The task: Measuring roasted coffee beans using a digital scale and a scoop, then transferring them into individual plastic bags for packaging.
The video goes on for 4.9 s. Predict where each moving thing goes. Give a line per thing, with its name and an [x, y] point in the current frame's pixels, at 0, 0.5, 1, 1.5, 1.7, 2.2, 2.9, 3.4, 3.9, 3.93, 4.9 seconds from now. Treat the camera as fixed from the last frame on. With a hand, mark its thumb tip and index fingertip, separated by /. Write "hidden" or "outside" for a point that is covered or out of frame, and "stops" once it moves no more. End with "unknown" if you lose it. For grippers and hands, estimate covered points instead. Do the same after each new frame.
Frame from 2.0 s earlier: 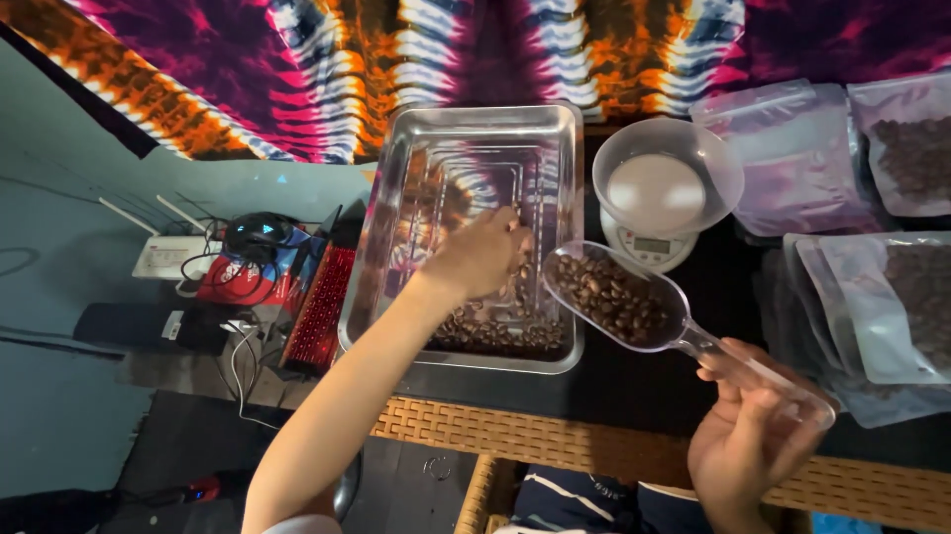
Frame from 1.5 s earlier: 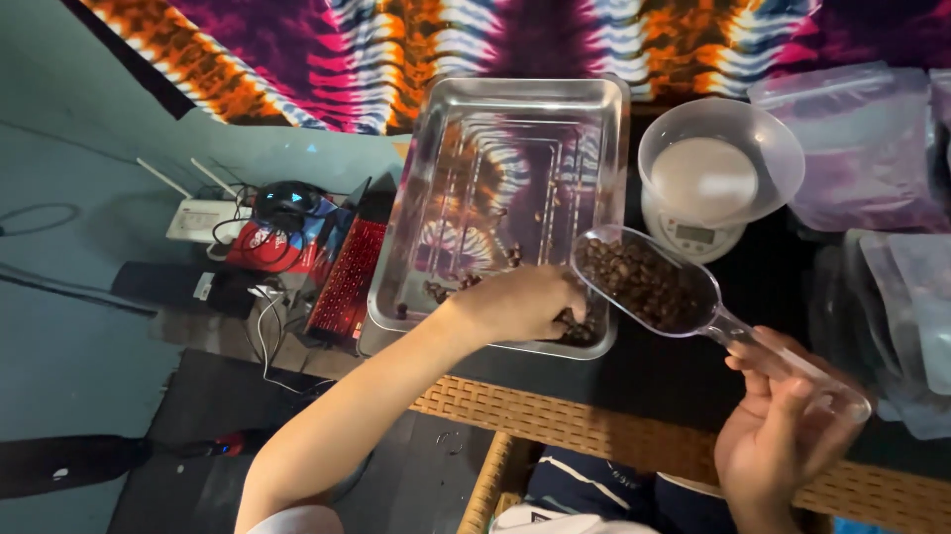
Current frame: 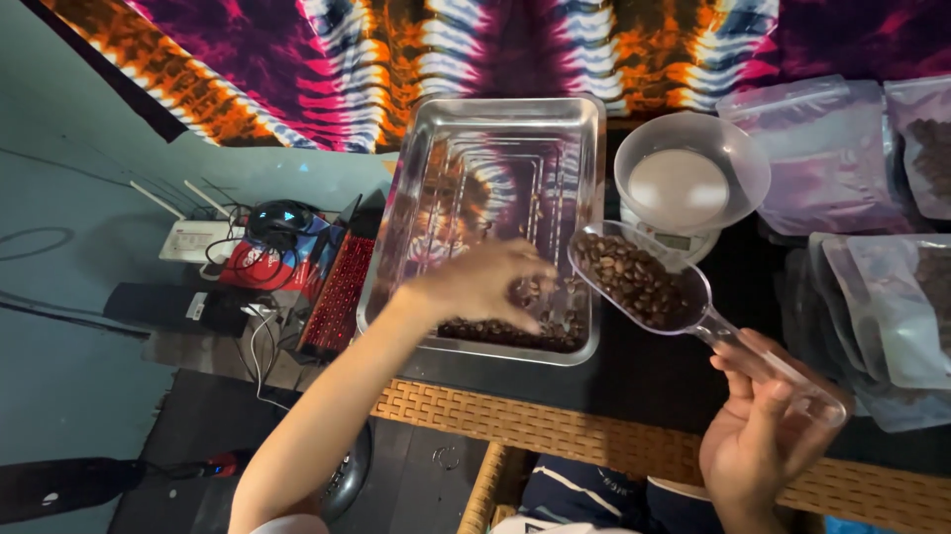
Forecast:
clear plastic scoop: [695, 313] [694, 313] [685, 321] [700, 320] [742, 330] [928, 141] [906, 138] [893, 140] [905, 138] [905, 139] [905, 129]
left hand: [540, 336]/[560, 284] [560, 338]/[578, 334] [590, 283]/[609, 276] [666, 277]/[682, 252] [667, 235]/[632, 230] [628, 228]/[630, 197] [624, 310]/[617, 279] [620, 306]/[611, 283] stops
right hand: [778, 382]/[795, 366] [778, 381]/[796, 367] [763, 380]/[781, 362] [791, 378]/[757, 349] [856, 408]/[860, 375] outside outside outside outside outside outside

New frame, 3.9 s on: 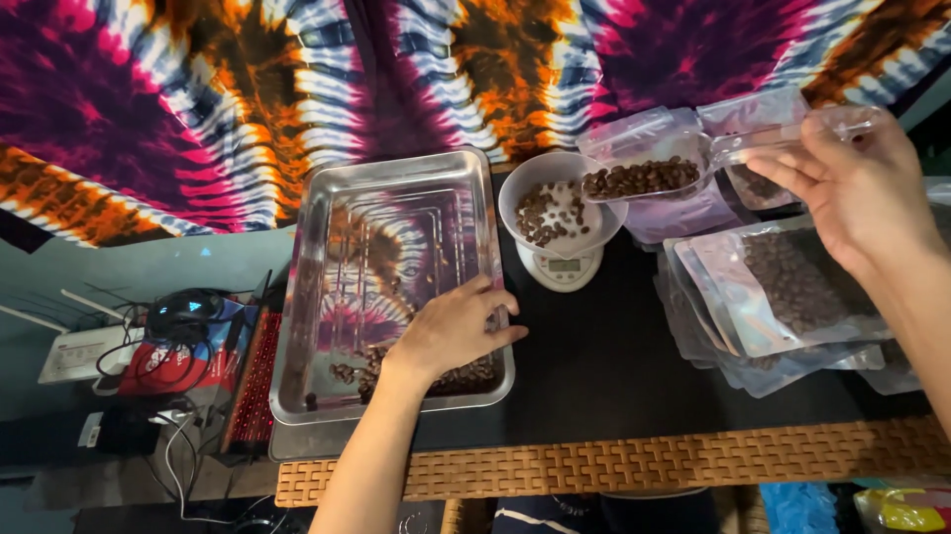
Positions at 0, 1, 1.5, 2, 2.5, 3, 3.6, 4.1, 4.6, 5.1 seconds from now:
clear plastic scoop: [707, 154] [705, 147] [686, 157] [712, 140] [717, 140] [717, 140] [711, 131] [706, 124] [696, 139] [700, 132]
right hand: [808, 121]/[810, 130] [802, 107]/[812, 110] [776, 122]/[799, 84] [833, 108]/[837, 99] [838, 107]/[832, 105] [836, 108]/[832, 105] [821, 97]/[825, 103] [814, 96]/[817, 93] [779, 104]/[796, 96] [794, 99]/[804, 97]

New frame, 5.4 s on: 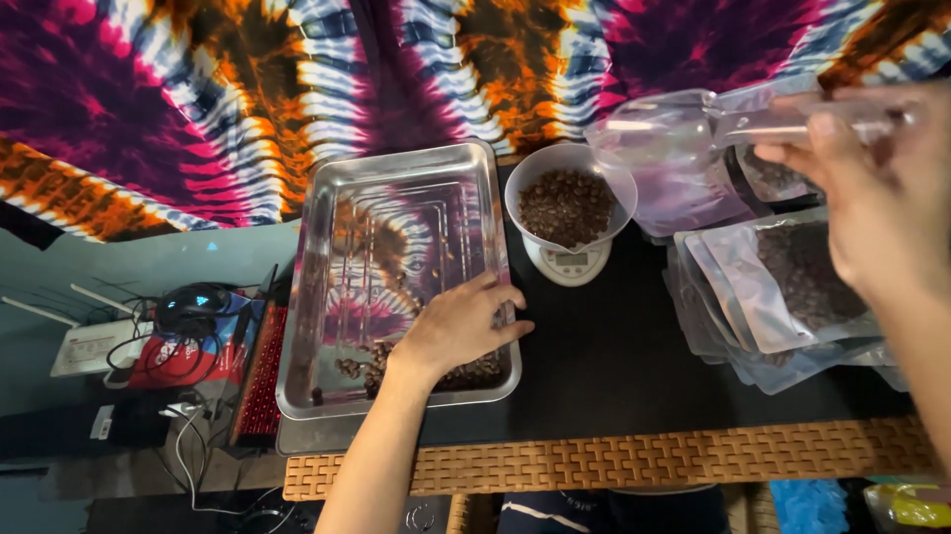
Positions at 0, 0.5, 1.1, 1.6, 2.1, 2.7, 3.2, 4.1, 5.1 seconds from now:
clear plastic scoop: [721, 126] [538, 295] [442, 299] [436, 293] stops
resealable plastic pouch: [670, 175] [670, 175] [670, 175] [640, 157] [685, 119] [538, 353] [553, 412] [592, 395] [602, 367]
left hand: [531, 327]/[522, 310] [490, 256]/[496, 242] [411, 262]/[402, 263] [393, 248]/[387, 229] [385, 257]/[398, 219] [539, 282]/[566, 275] [606, 337]/[617, 326] [623, 362]/[625, 335] [609, 342]/[614, 317]
right hand: [831, 117]/[852, 96] [557, 385]/[585, 344] [659, 212]/[664, 196] [663, 195]/[667, 196] [692, 147]/[708, 147] [551, 436]/[556, 430] [621, 351]/[619, 293] [614, 277]/[595, 281] [667, 190]/[639, 159]

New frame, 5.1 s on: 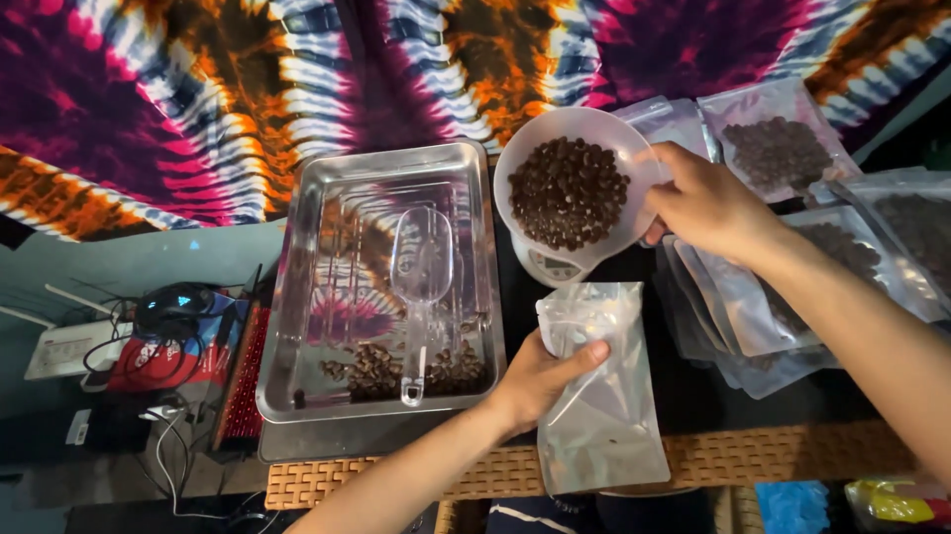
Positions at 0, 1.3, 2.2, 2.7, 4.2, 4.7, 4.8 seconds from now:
translucent plastic weighing bowl: [575, 187] [602, 217] [602, 221] [602, 221] [616, 234] [636, 192] [646, 123]
resealable plastic pouch: [600, 389] [596, 396] [596, 396] [597, 395] [593, 394] [595, 370] [595, 369]
left hand: [602, 348]/[607, 321] [597, 347]/[604, 320] [594, 340]/[603, 323] [595, 343]/[603, 321] [595, 347]/[600, 325] [581, 323]/[591, 313] [578, 320]/[593, 303]
right hand: [660, 194]/[632, 162] [684, 224]/[691, 192] [680, 226]/[693, 198] [678, 233]/[692, 209] [708, 242]/[723, 206] [720, 191]/[749, 190] [715, 148]/[728, 101]

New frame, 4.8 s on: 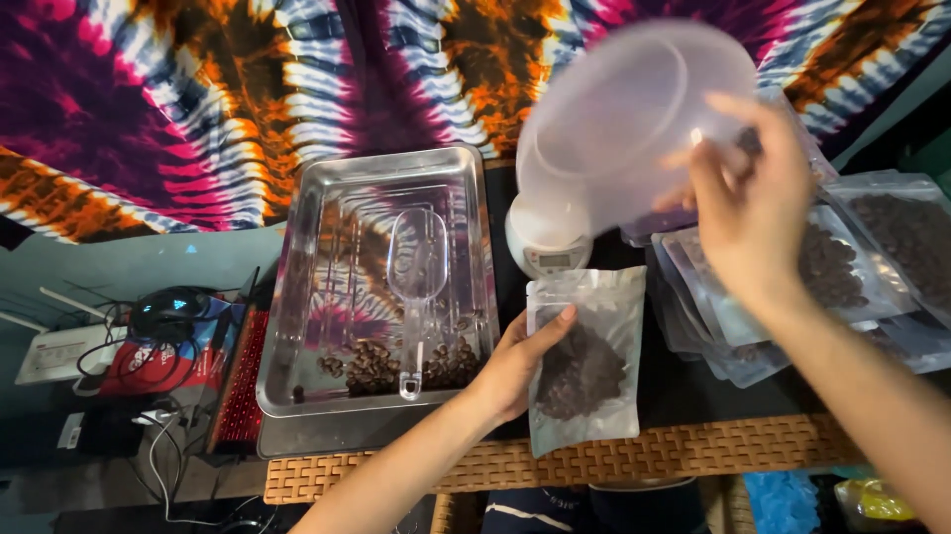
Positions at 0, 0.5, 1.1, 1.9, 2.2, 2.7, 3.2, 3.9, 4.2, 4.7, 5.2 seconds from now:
translucent plastic weighing bowl: [632, 126] [559, 187] [554, 201] stops
resealable plastic pouch: [585, 360] [588, 360] [586, 357] [575, 328] [568, 330] [565, 338] [565, 335] [580, 275] [634, 224] [767, 104] [736, 124]
left hand: [569, 313]/[583, 299] [579, 307]/[581, 320] [580, 303]/[585, 312] [536, 286]/[547, 274] [546, 264]/[545, 267] [576, 279]/[567, 281] [545, 268]/[553, 284] [534, 302]/[546, 268] [591, 259]/[593, 247] [729, 139]/[746, 122] [702, 157]/[698, 133]
right hand: [696, 149]/[707, 105] [615, 192]/[599, 137] [612, 195]/[595, 154] [595, 281]/[607, 220] [584, 278]/[585, 275] [557, 278]/[568, 277] [596, 267]/[583, 291] [611, 332]/[600, 324] [717, 296]/[746, 204] [816, 157]/[822, 113] [828, 158]/[848, 126]

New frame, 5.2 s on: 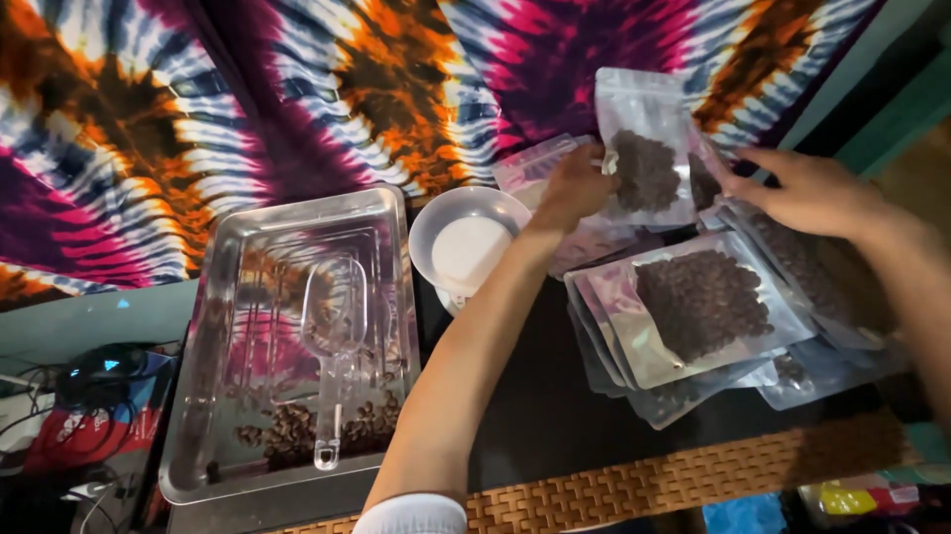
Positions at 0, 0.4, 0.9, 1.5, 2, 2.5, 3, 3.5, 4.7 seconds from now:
clear plastic scoop: [333, 352] [333, 352] [333, 352] [333, 352] [338, 348] [379, 293] [351, 347] [319, 343] [298, 379]
resealable plastic pouch: [645, 148] [666, 165] [627, 167] stops
left hand: [616, 182]/[613, 158] [648, 196]/[625, 193] [564, 201]/[548, 185] [210, 387]/[180, 359] [217, 388]/[185, 358] [214, 384]/[188, 357] [199, 383]/[184, 355] [160, 393]/[168, 366] [142, 400]/[178, 369]
right hand: [723, 182]/[742, 148] [728, 232]/[745, 194] [754, 197]/[745, 211] [432, 413]/[394, 391] [357, 438]/[331, 407] [406, 334]/[387, 305] [388, 388]/[356, 362] [369, 375]/[319, 369] [327, 413]/[300, 402]

